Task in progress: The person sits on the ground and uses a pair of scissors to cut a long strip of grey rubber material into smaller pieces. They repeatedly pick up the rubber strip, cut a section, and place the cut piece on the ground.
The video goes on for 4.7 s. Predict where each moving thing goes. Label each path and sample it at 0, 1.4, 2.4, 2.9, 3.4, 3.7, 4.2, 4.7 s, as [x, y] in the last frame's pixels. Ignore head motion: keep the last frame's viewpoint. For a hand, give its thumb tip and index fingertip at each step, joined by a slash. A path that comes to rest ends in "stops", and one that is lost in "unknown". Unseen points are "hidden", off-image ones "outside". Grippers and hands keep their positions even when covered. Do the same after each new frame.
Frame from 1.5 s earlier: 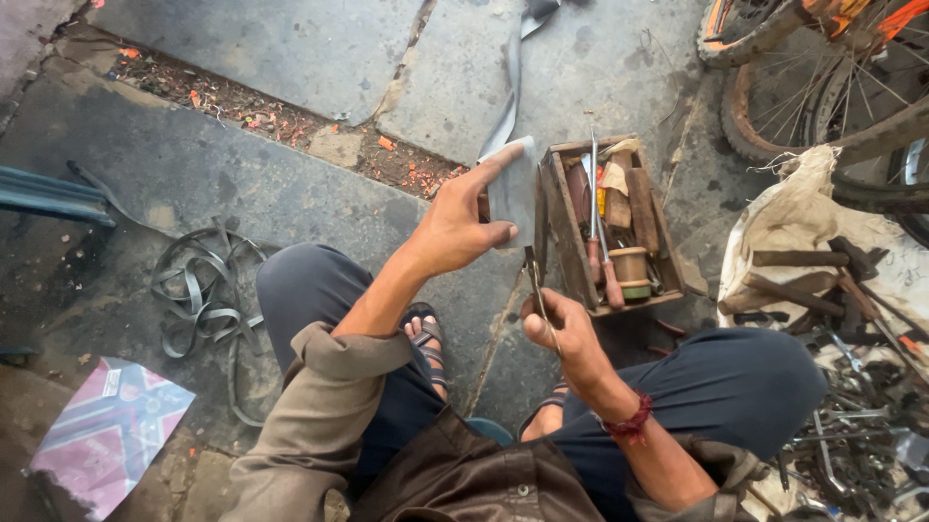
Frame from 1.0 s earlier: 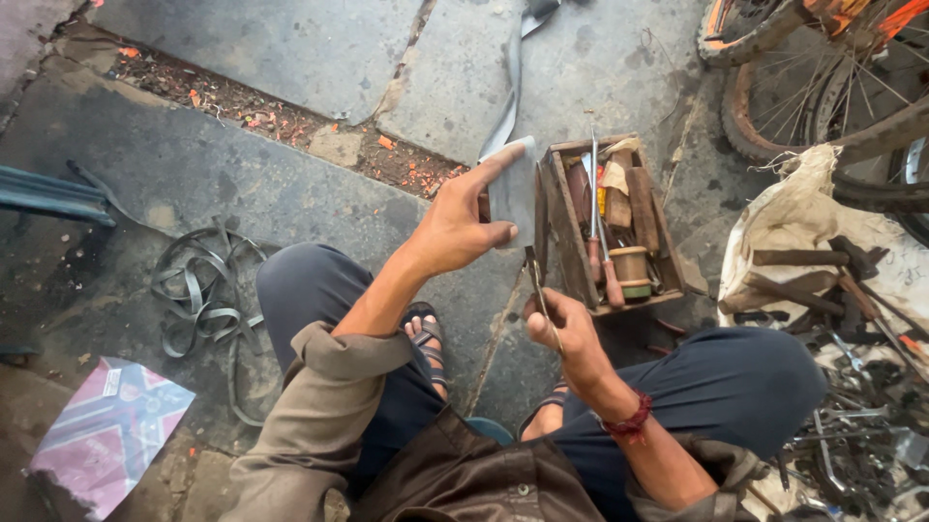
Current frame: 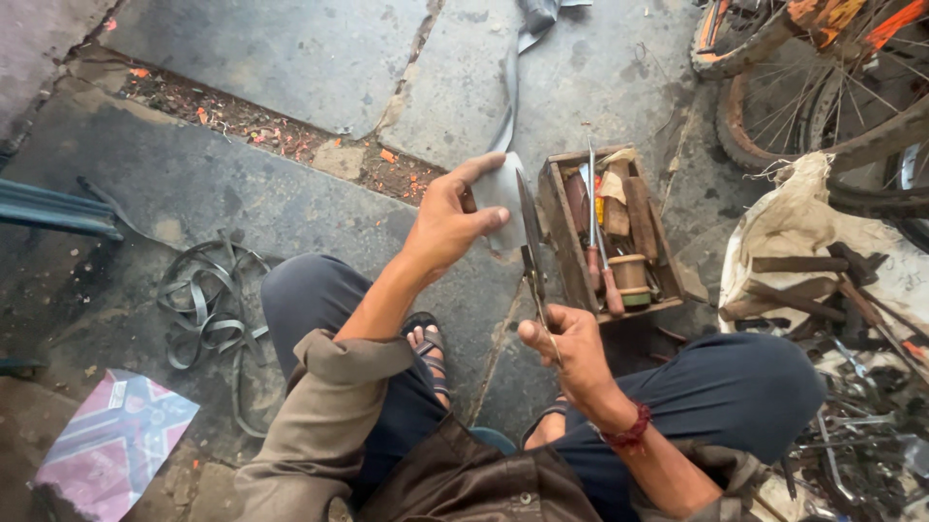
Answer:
metal scissors: [531, 271] [537, 268] [551, 268] [545, 273] [558, 270] [557, 269] [546, 267] [543, 273]
wide grey rubber strip: [501, 191] [512, 192] [528, 202] [518, 200] [541, 206] [537, 204] [525, 198] [530, 191]
left hand: [504, 220]/[503, 157] [511, 241]/[516, 161] [530, 262]/[530, 169] [512, 222]/[511, 167] [525, 261]/[545, 177] [526, 256]/[542, 171] [522, 226]/[523, 173] [521, 238]/[529, 154]
right hand: [522, 327]/[537, 343] [523, 320]/[532, 336] [539, 306]/[543, 330] [529, 314]/[529, 326] [548, 310]/[523, 308] [552, 307]/[532, 316] [530, 311]/[537, 328] [535, 314]/[532, 328]

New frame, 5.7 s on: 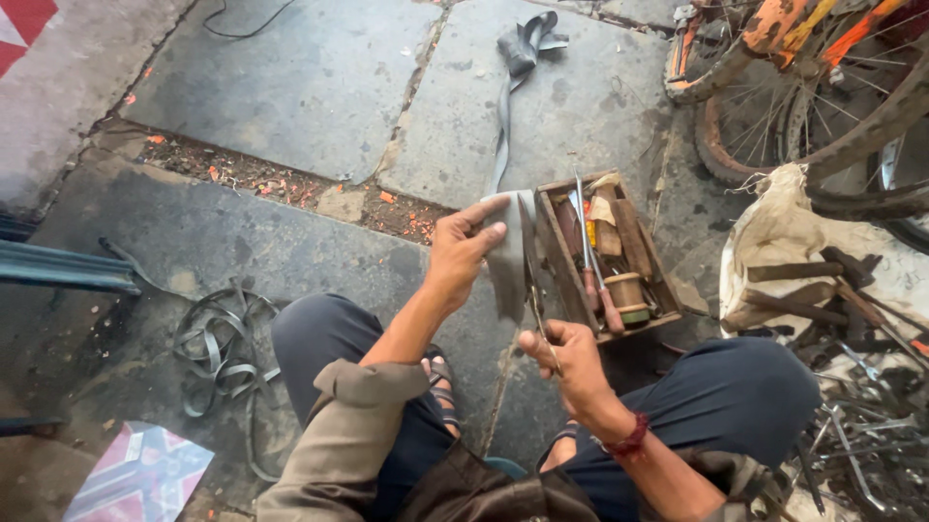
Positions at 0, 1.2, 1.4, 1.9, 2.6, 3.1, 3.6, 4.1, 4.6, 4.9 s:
wide grey rubber strip: [508, 225] [514, 227] [510, 222] [526, 226] [524, 224] [515, 221] [527, 226] [521, 228] [514, 216] [520, 218]
left hand: [506, 238]/[504, 198] [513, 265]/[513, 190] [513, 240]/[513, 201] [524, 262]/[527, 196] [527, 259]/[523, 190] [516, 236]/[513, 190] [527, 271]/[528, 193] [522, 268]/[521, 190] [521, 244]/[517, 192] [518, 234]/[514, 193]
right hand: [523, 337]/[533, 354] [526, 335]/[537, 350] [522, 338]/[534, 355] [529, 330]/[531, 348] [538, 326]/[540, 342] [526, 335]/[533, 351] [541, 325]/[535, 338] [539, 324]/[545, 343] [535, 324]/[546, 344] [537, 327]/[556, 350]

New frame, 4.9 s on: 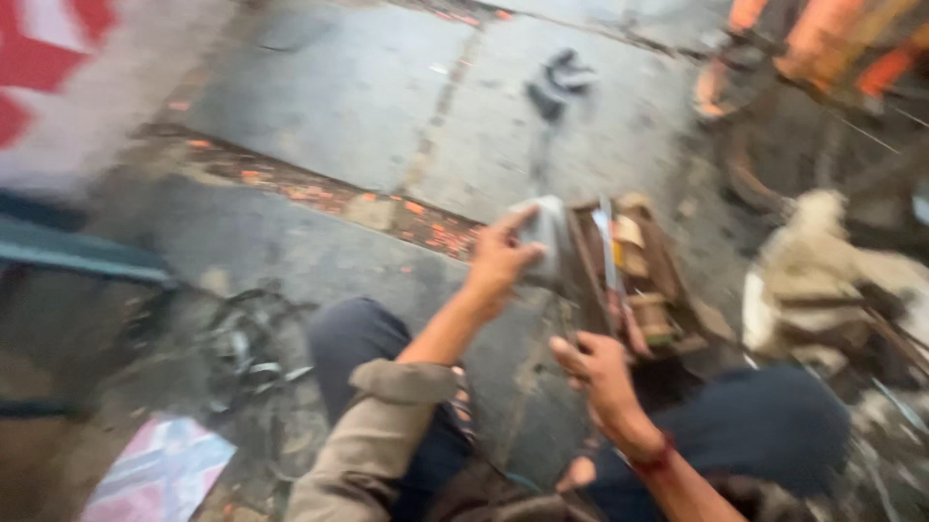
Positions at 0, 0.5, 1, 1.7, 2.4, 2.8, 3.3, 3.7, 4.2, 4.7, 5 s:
metal scissors: [568, 309] [553, 285] [560, 299] [573, 308] [576, 307] [575, 313] [595, 304] stops
wide grey rubber strip: [543, 235] [508, 212] [521, 218] [560, 234] [554, 235] [561, 235] [574, 249] [570, 246] [564, 227] [575, 246] [570, 244]
left hand: [540, 251]/[538, 210] [512, 232]/[504, 184] [526, 244]/[513, 179] [559, 277]/[554, 200] [558, 270]/[551, 197] [563, 276]/[554, 202] [574, 299]/[569, 223] [571, 293]/[565, 218] [572, 254]/[561, 195] [576, 285]/[578, 212] [574, 280]/[573, 211]
right hand: [557, 343]/[575, 367] [549, 315]/[550, 324] [551, 314]/[560, 322] [569, 344]/[565, 361] [566, 345]/[570, 364] [561, 347]/[562, 361] [586, 332]/[581, 356] [578, 337]/[586, 358] [572, 340]/[577, 359] [587, 332]/[577, 351] [582, 333]/[585, 356]

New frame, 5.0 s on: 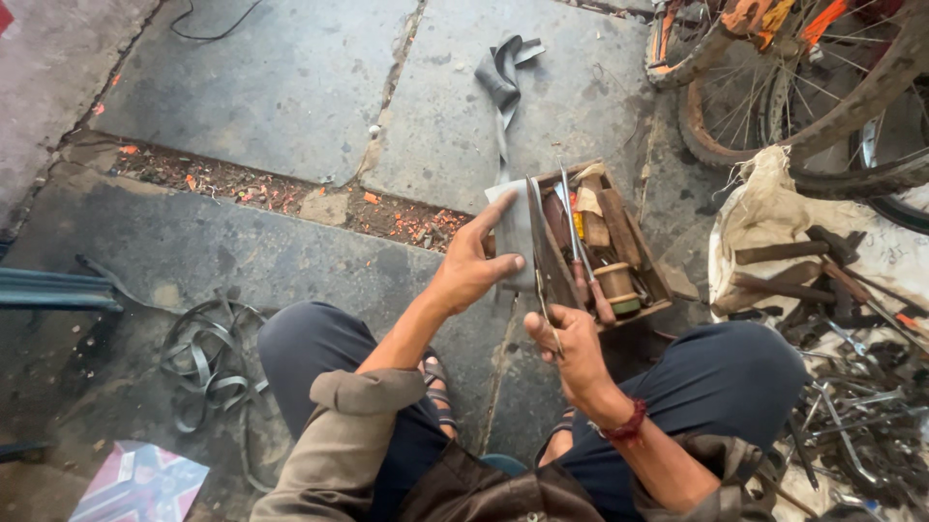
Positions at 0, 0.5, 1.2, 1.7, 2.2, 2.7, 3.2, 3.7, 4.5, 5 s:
wide grey rubber strip: [512, 228] [514, 214] [521, 225] [516, 217] [504, 208] [516, 223] [512, 220] [505, 208] [517, 221] [507, 213]
left hand: [519, 264]/[513, 194] [511, 228]/[509, 183] [516, 267]/[518, 189] [513, 258]/[511, 186] [509, 234]/[500, 176] [520, 261]/[516, 192] [516, 254]/[509, 184] [508, 238]/[502, 179] [522, 258]/[518, 188] [508, 231]/[504, 181]

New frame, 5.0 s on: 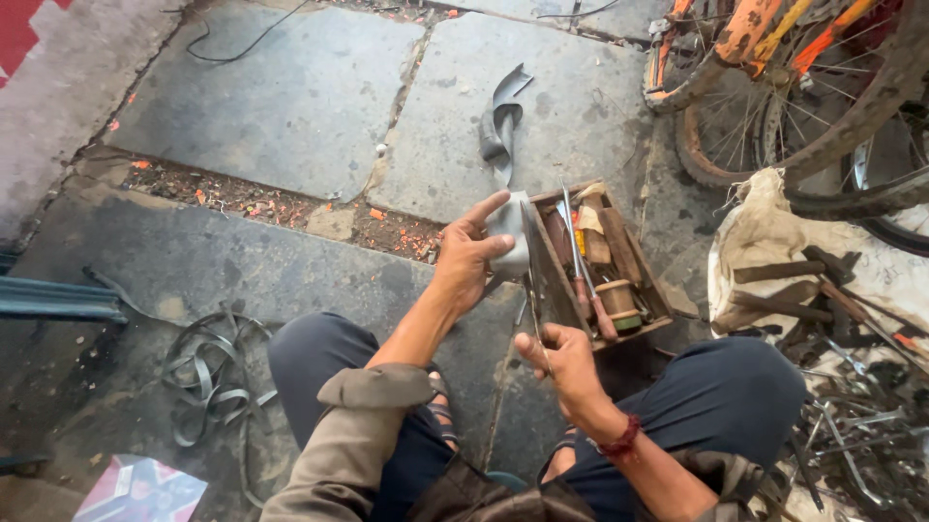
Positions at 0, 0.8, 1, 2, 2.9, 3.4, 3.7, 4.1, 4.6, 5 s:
left hand: [509, 245]/[505, 197] [520, 277]/[514, 197] [516, 271]/[507, 190] [519, 275]/[518, 201] [512, 258]/[512, 194] [518, 268]/[520, 195] [517, 265]/[515, 192] [515, 247]/[512, 196] [524, 273]/[521, 200] [524, 271]/[516, 195]
right hand: [518, 337]/[526, 353] [536, 328]/[542, 346] [528, 332]/[539, 348] [535, 328]/[540, 348] [528, 334]/[532, 353] [536, 326]/[540, 347] [529, 330]/[537, 347] [520, 338]/[528, 353] [536, 326]/[541, 347] [532, 329]/[543, 347]

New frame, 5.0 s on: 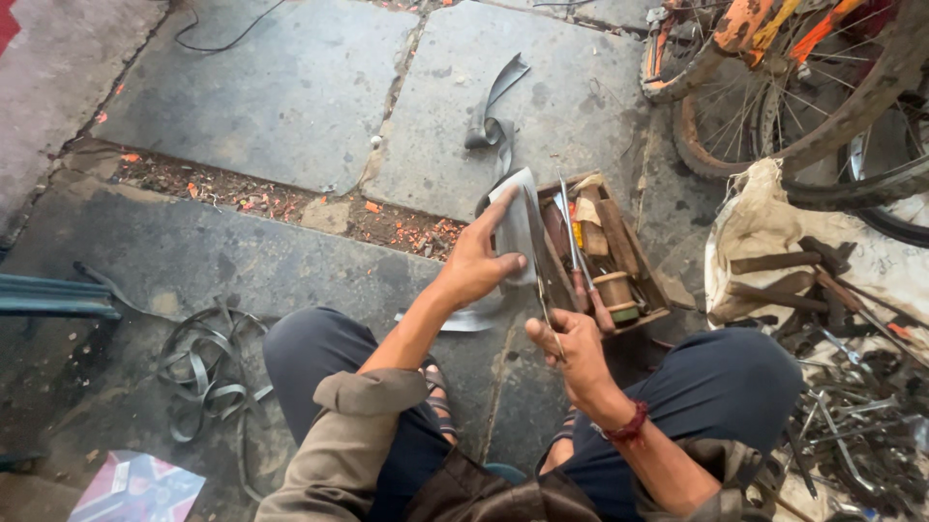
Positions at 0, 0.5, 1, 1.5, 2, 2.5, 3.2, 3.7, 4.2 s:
left hand: [521, 264]/[513, 187] [511, 236]/[504, 182] [524, 263]/[519, 188] [524, 264]/[510, 184] [521, 257]/[505, 186] [512, 250]/[507, 184] [520, 256]/[514, 186] [513, 241]/[498, 179] [525, 266]/[522, 192]

